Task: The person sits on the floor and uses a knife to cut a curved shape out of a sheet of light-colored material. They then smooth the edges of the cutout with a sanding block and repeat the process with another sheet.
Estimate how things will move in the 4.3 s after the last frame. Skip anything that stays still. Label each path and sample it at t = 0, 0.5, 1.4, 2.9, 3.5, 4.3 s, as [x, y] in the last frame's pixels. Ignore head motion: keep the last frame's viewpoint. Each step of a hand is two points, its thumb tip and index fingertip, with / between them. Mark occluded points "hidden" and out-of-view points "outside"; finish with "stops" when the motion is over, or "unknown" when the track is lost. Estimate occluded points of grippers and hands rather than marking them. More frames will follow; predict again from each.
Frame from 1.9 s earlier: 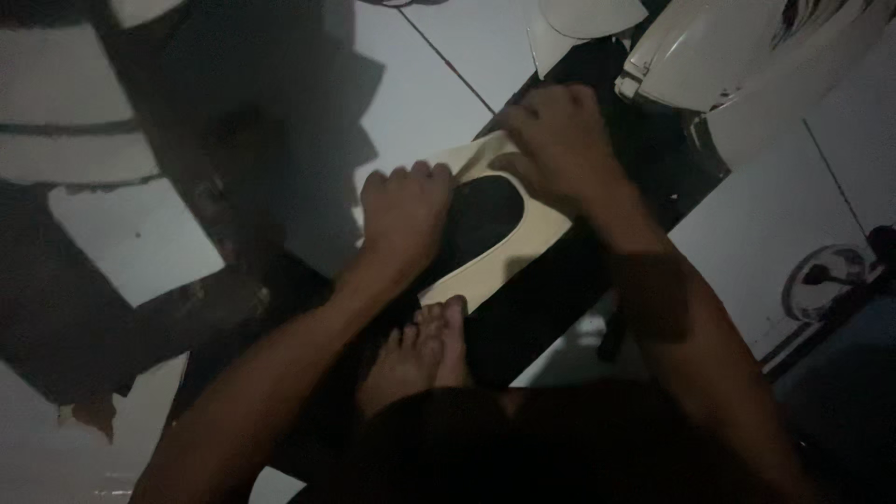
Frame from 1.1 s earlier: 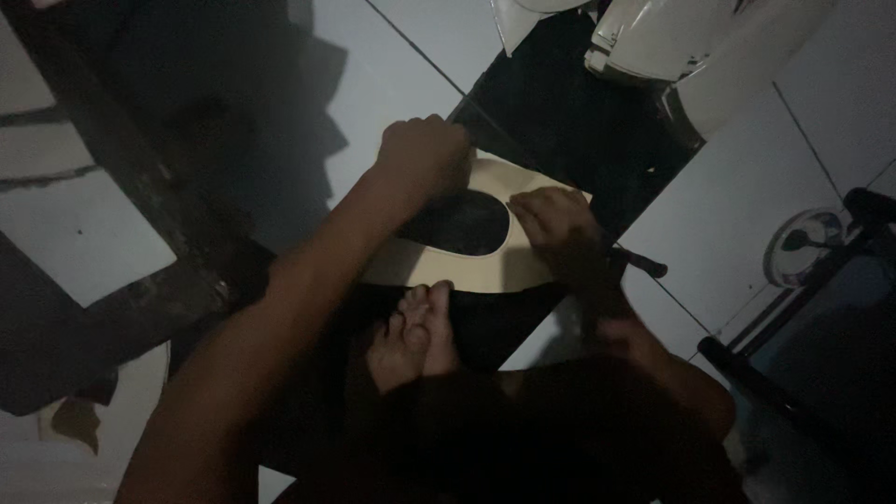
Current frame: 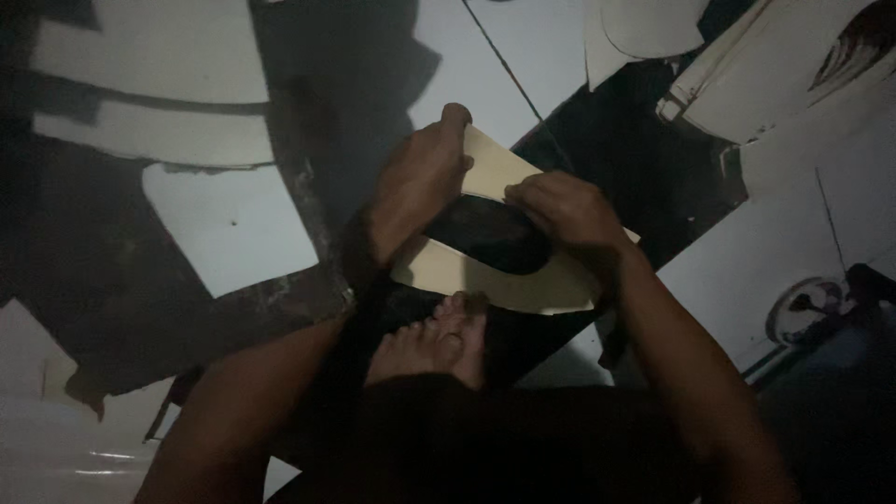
cream U-shaped sheet: [560, 266] [559, 271] [578, 246] [577, 127] stops
small dark hammer-like tool: hidden hidden [652, 266] [582, 288] [566, 308] [628, 283]
left hand: [465, 375]/[453, 338] [464, 367]/[452, 327] [498, 170]/[523, 130] [501, 305]/[502, 290] [510, 300]/[500, 290] [520, 289]/[509, 280]
right hand: [521, 208]/[511, 190] [486, 197]/[474, 183] [636, 263]/[651, 240] [556, 271]/[557, 252] [542, 283]/[539, 261] [589, 279]/[588, 263]

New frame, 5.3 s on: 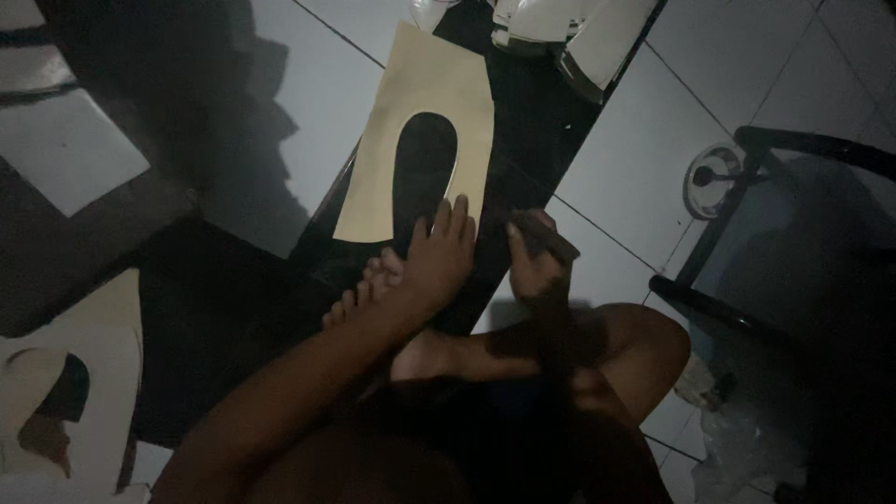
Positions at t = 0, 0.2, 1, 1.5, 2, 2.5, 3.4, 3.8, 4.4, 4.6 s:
cream U-shaped sheet: [434, 101] [438, 94] [459, 100] [494, 179] [496, 172] [494, 160] [491, 185] [497, 188] [531, 181] [535, 172]
small dark hammer-like tool: [543, 235] [503, 207] [536, 246] [493, 236] [509, 215] [522, 183] [455, 231] [402, 211] [483, 232] [496, 228]
left hand: [461, 244]/[468, 213] [454, 272]/[451, 235] [441, 225]/[434, 218] [438, 229]/[441, 209] [443, 231]/[444, 216] [437, 240]/[444, 201] [373, 236]/[360, 189] [387, 242]/[346, 188] [412, 231]/[422, 207] [414, 223]/[419, 206]
right hand: [512, 226]/[516, 215] [486, 204]/[483, 190] [510, 235]/[507, 228] [478, 229]/[477, 217] [488, 202]/[486, 191] [498, 175]/[496, 166] [433, 226]/[423, 210] [385, 218]/[381, 182] [455, 228]/[449, 212] [482, 224]/[479, 206]

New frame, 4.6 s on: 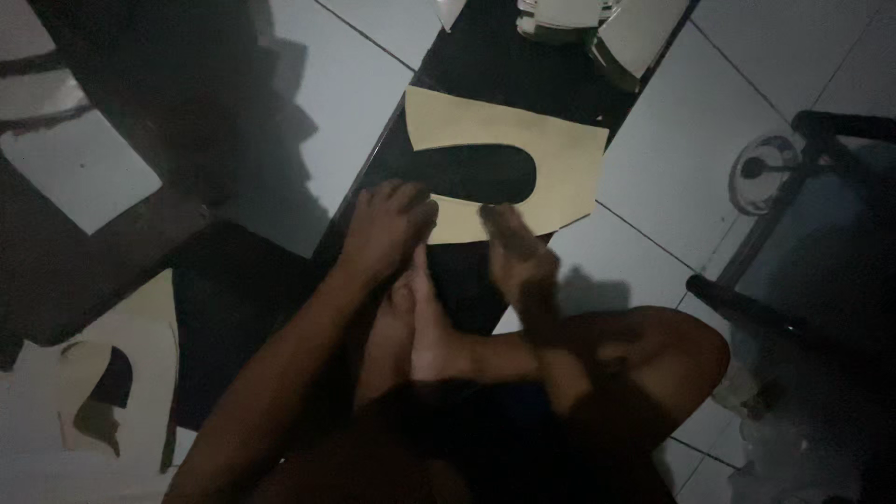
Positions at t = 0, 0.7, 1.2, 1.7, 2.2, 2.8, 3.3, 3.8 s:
cream U-shaped sheet: [550, 175] [526, 186] [479, 242] [461, 247] [461, 248] [461, 247] [453, 255] [454, 249]
small dark hammer-like tool: [510, 234] [532, 235] [543, 247] [488, 191] [459, 161] [471, 174] [467, 171] [461, 129]
left hand: [427, 229]/[432, 211] [418, 228]/[421, 210] [434, 241]/[443, 223] [439, 251]/[447, 229] [441, 263]/[447, 233] [444, 262]/[444, 234] [441, 294]/[438, 253] [433, 296]/[441, 247]
right hand: [495, 230]/[492, 212] [517, 239]/[520, 226] [517, 245]/[517, 236] [469, 194]/[468, 180] [439, 161]/[435, 135] [447, 184]/[435, 168] [441, 170]/[436, 159] [433, 141]/[428, 126]

